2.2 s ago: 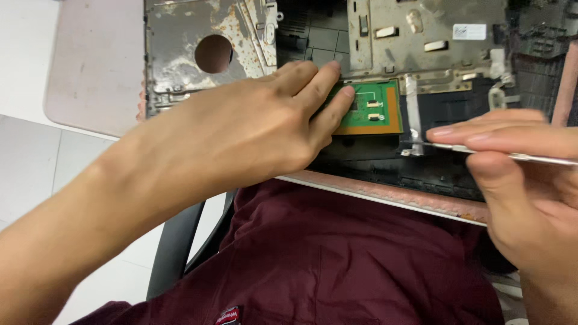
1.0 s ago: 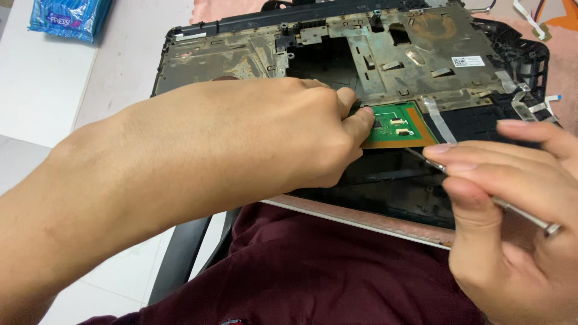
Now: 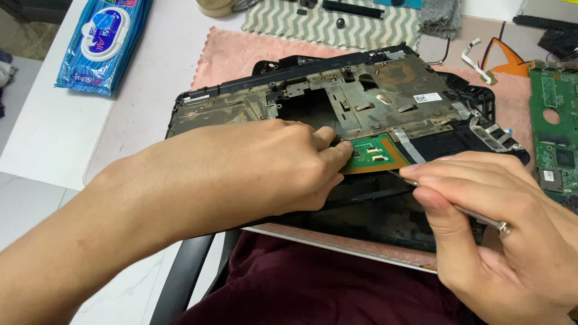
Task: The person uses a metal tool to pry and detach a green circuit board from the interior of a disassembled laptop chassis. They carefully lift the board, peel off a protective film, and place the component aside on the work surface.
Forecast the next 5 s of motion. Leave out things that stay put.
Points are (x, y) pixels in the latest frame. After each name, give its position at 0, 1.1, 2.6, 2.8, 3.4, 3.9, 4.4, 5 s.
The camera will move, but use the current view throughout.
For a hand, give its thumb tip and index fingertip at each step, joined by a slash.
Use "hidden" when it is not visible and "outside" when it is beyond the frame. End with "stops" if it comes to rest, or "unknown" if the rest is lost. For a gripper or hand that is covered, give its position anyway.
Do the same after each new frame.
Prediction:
thin metal screwdriver: (449, 200) (481, 177) (491, 196) (484, 199) (464, 208) (461, 245) (455, 253) (487, 199)
green touchpad circuit board: (363, 155) (364, 148) (358, 154) (355, 157) (359, 152) (353, 154) (359, 161) (371, 164)
left hand: (310, 169)/(303, 176) (338, 173)/(308, 171) (313, 180)/(342, 163) (296, 180)/(342, 163) (301, 181)/(339, 163) (376, 183)/(366, 104) (373, 188)/(335, 169) (371, 189)/(364, 127)
right hand: (423, 186)/(431, 179) (452, 167)/(455, 164) (473, 184)/(463, 181) (468, 187)/(462, 183) (447, 201)/(442, 190) (423, 239)/(434, 210) (412, 232)/(429, 222) (466, 183)/(474, 188)

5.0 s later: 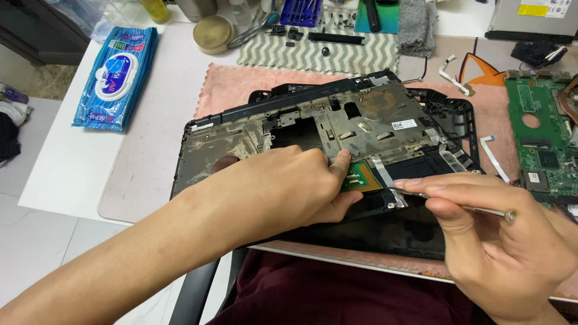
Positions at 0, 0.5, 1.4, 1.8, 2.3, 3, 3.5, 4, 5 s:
thin metal screwdriver: (452, 202) (440, 199) (448, 206) (448, 201) (447, 197) (445, 193) (455, 191) (467, 160) (441, 147)
green touchpad circuit board: (355, 178) (352, 179) (355, 176) (355, 173) (354, 168) (355, 166) (356, 162) (353, 147) (397, 141)
laptop palmrest with metal plate: (321, 152) (315, 153) (316, 153) (314, 147) (316, 144) (315, 147) (315, 144) (317, 138) (331, 151)
left hand: (356, 200)/(346, 146) (354, 201)/(342, 149) (358, 196)/(322, 181) (356, 192)/(321, 173) (353, 187)/(319, 170) (350, 185)/(312, 176) (347, 178)/(309, 176) (347, 158)/(299, 173) (425, 144)/(370, 110)
right hand: (433, 190)/(440, 193) (417, 193)/(417, 192) (429, 193)/(428, 193) (428, 184)/(423, 193) (427, 174)/(424, 184) (423, 172)/(420, 178) (427, 166)/(415, 180) (436, 137)/(426, 153) (430, 155)/(427, 131)

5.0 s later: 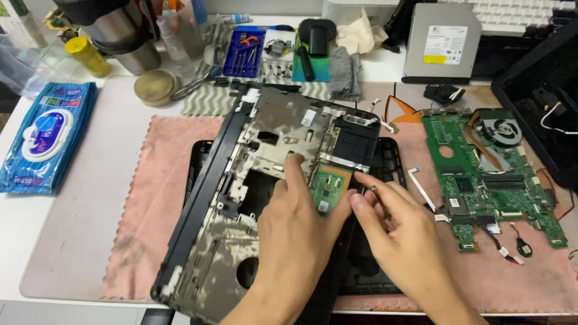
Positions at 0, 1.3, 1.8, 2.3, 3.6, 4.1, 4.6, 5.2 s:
thin metal screwdriver: (368, 191) (321, 249) (311, 261) (302, 274) (337, 260) stops
green touchpad circuit board: (329, 190) (293, 236) (292, 258) (285, 271) (293, 280) stops
laptop palmrest with metal plate: (271, 203) (307, 284) (302, 297) (294, 309) (307, 306) (309, 309) stops
left hand: (352, 192)/(303, 162) (311, 311)/(309, 255) (270, 265)/(274, 236) (268, 282)/(269, 247) (273, 274)/(265, 269) (276, 276)/(266, 271) (273, 268)/(264, 270) (271, 267)/(263, 268)
right hand: (358, 201)/(355, 176) (301, 242)/(299, 216) (292, 270)/(292, 235) (288, 285)/(290, 253) (318, 271)/(326, 270) (323, 266)/(332, 275) (327, 261)/(325, 271) (329, 260)/(327, 268)

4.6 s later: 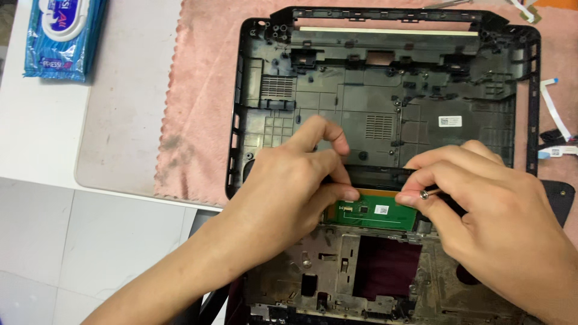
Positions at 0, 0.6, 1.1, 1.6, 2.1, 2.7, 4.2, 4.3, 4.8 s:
thin metal screwdriver: (432, 192) (430, 187) (434, 187) (442, 185) (439, 184) (427, 187) (415, 173) (414, 171) (407, 171)
green touchpad circuit board: (374, 209) (373, 209) (374, 211) (373, 216) (371, 204) (373, 203) (362, 199) (362, 198) (358, 203)
laptop palmrest with metal plate: (388, 239) (391, 239) (390, 242) (386, 246) (386, 234) (388, 234) (379, 232) stops
left hand: (351, 188)/(339, 190) (347, 187)/(338, 188) (349, 185)/(335, 188) (340, 168)/(326, 169) (339, 199)/(337, 183) (347, 191)/(336, 185) (354, 197)/(331, 186) (358, 200)/(337, 182) (349, 193)/(336, 187)
right hand: (418, 188)/(412, 198) (418, 187)/(411, 196) (417, 189)/(413, 199) (406, 190)/(411, 201) (408, 194)/(409, 195) (396, 197)/(410, 194) (385, 185)/(400, 189) (384, 183)/(400, 189) (380, 186)/(395, 192)

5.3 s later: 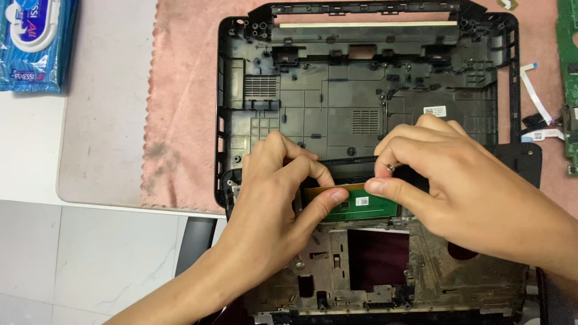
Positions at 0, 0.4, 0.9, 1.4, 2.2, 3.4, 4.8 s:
thin metal screwdriver: (394, 167) (396, 169) (411, 174) (408, 168) (414, 166) (410, 166) (426, 191)
green touchpad circuit board: (352, 202) (353, 202) (355, 202) (355, 201) (355, 200) (354, 202) (354, 214)
laptop palmrest with metal plate: (375, 231) (376, 231) (377, 232) (377, 230) (377, 231) (377, 232) (367, 240)
left hand: (344, 194)/(332, 187) (343, 194)/(342, 186) (342, 188)/(342, 186) (342, 185)/(342, 186) (341, 186)/(339, 186) (337, 186)/(339, 184) (302, 199)/(304, 206)
right hand: (371, 184)/(389, 193) (373, 186)/(386, 190) (385, 190)/(394, 192) (384, 184)/(392, 195) (384, 180)/(390, 193) (384, 183)/(386, 194) (386, 205)/(397, 194)

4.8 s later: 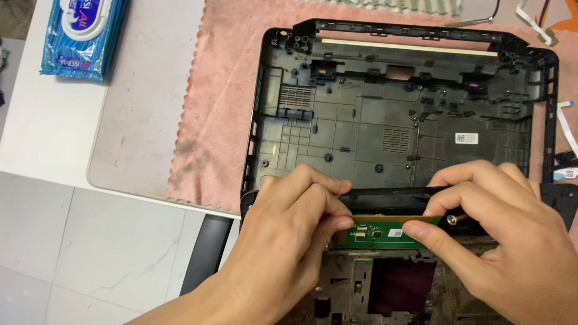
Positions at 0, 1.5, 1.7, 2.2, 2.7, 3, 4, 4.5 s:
thin metal screwdriver: (458, 218) (453, 183) (445, 184) (444, 183) (479, 196) (463, 211) (444, 204) (444, 210)
green touchpad circuit board: (386, 233) (385, 217) (385, 215) (408, 219) (417, 226) (406, 236) (391, 238) (392, 241)
laptop palmrest with metal plate: (397, 260) (401, 249) (400, 250) (403, 252) (442, 265) (430, 272) (424, 272) (436, 278)
left hand: (340, 213)/(342, 220) (384, 246)/(384, 191) (406, 246)/(392, 185) (459, 251)/(402, 198) (459, 239)/(409, 204) (438, 243)/(406, 213) (420, 258)/(396, 223) (422, 263)/(400, 227)
right hand: (415, 227)/(426, 217) (413, 199)/(424, 213) (409, 197)/(418, 213) (412, 197)/(422, 211) (474, 193)/(432, 185) (461, 211)/(436, 181) (421, 227)/(417, 187) (424, 229)/(430, 195)

